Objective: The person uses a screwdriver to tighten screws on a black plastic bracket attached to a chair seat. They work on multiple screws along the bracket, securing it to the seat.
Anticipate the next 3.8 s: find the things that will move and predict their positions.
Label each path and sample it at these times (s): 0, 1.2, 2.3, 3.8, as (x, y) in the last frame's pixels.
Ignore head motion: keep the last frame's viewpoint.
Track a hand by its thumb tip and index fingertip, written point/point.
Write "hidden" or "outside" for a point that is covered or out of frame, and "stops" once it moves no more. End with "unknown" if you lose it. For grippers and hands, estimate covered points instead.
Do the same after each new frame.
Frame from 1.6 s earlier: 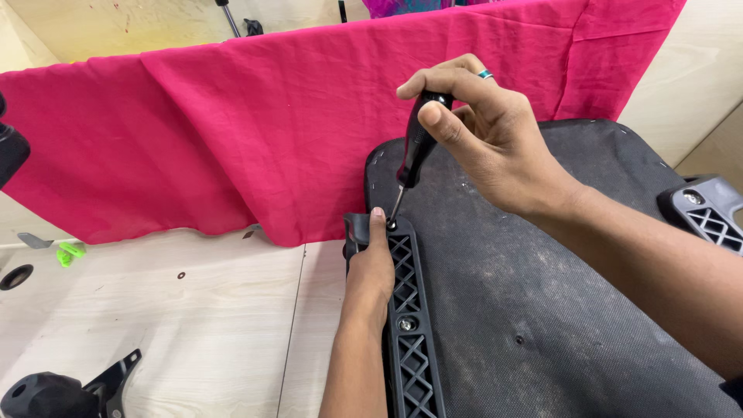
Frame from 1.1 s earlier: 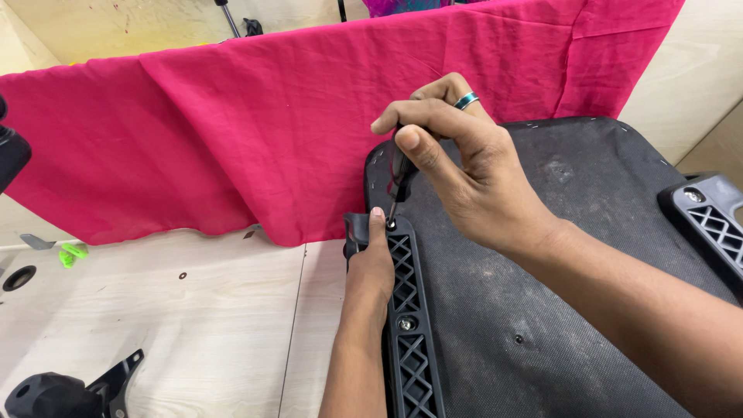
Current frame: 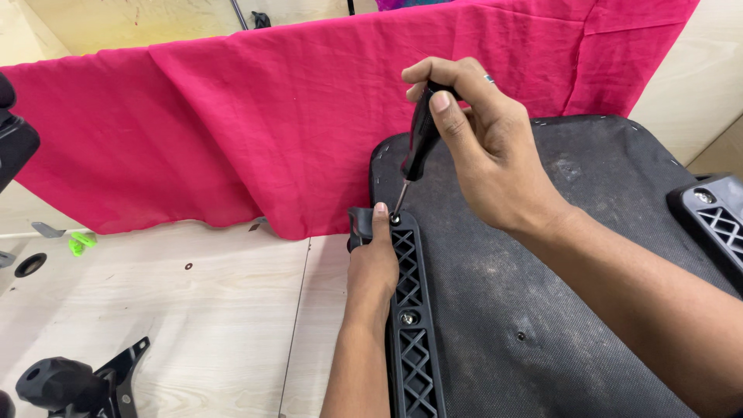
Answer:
left hand: (380, 205)/(377, 237) (385, 210)/(387, 254) (392, 211)/(344, 238) (386, 226)/(388, 214)
right hand: (432, 98)/(407, 78) (414, 118)/(390, 90) (439, 106)/(426, 85) (418, 124)/(390, 106)

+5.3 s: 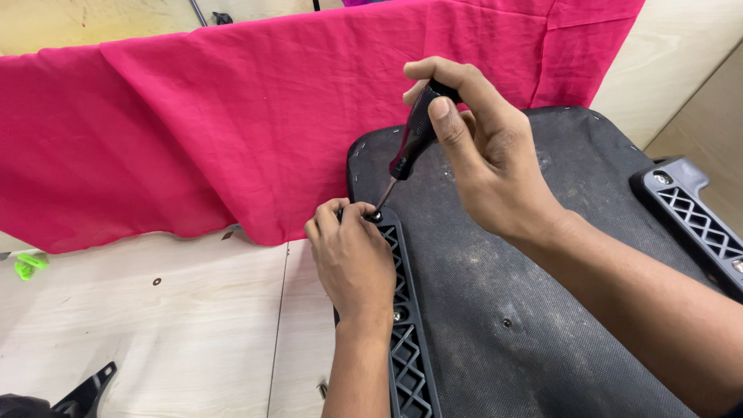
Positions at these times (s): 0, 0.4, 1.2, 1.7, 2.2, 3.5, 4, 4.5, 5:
right hand: (435, 109)/(417, 72) (437, 93)/(427, 45) (440, 98)/(427, 56) (427, 107)/(418, 65) (426, 111)/(419, 59) (418, 111)/(396, 78) (437, 110)/(411, 68) (446, 108)/(424, 62) (432, 108)/(416, 69)

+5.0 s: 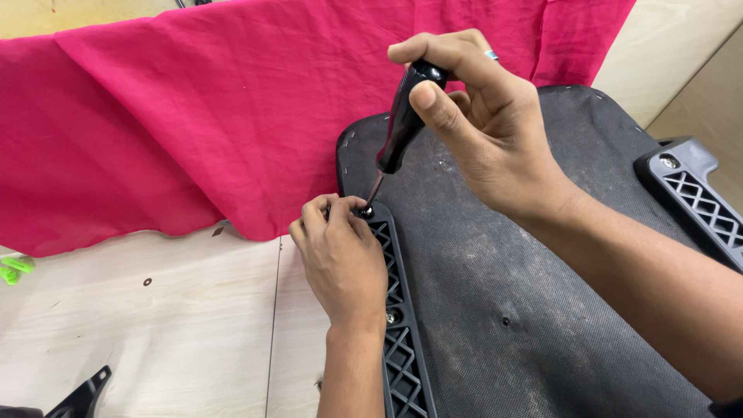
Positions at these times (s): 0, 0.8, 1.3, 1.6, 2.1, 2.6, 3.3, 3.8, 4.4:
right hand: (414, 97)/(395, 52) (425, 83)/(406, 40) (424, 93)/(404, 37) (414, 93)/(396, 45) (434, 87)/(408, 42) (432, 84)/(405, 32) (428, 90)/(406, 31) (414, 94)/(388, 52) (422, 86)/(398, 32)

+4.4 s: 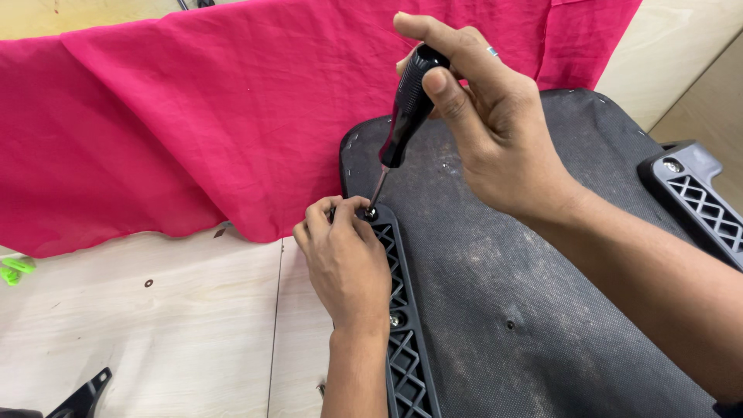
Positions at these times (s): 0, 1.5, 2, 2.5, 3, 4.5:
right hand: (432, 89)/(408, 36) (425, 98)/(415, 42) (458, 69)/(427, 32) (452, 69)/(416, 52) (426, 93)/(402, 59) (406, 121)/(396, 57)

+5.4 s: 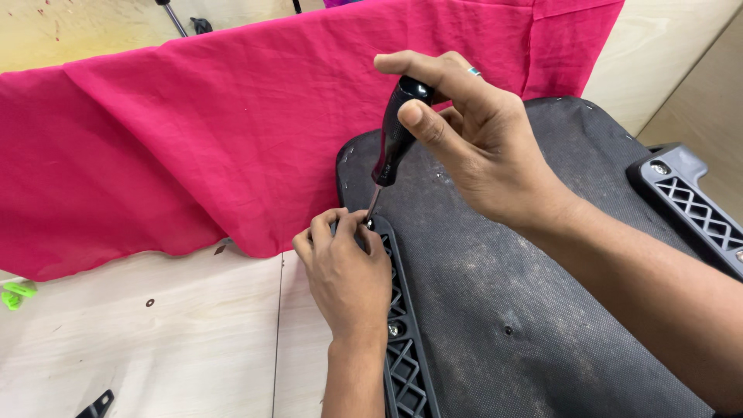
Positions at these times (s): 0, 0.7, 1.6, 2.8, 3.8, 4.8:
right hand: (406, 120)/(384, 70) (385, 127)/(364, 91) (398, 118)/(375, 76) (413, 108)/(396, 62) (418, 105)/(398, 60) (410, 130)/(388, 66)

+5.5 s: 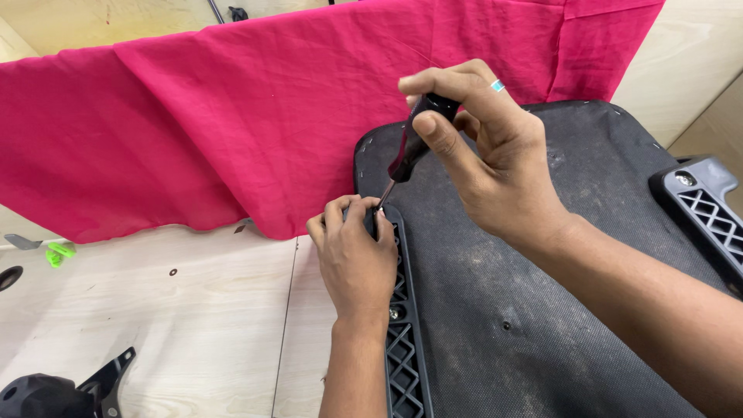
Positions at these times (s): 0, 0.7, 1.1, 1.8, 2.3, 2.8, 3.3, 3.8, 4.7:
black-handled screwdriver: (411, 152) (418, 145) (417, 145) (484, 152) (483, 229) (488, 240) stops
right hand: (416, 122)/(403, 86) (428, 118)/(418, 63) (433, 121)/(418, 70) (536, 100)/(532, 78) (476, 164)/(471, 157) (472, 174)/(469, 166) (478, 173)/(471, 166) (475, 175)/(469, 170) (471, 177)/(467, 169)

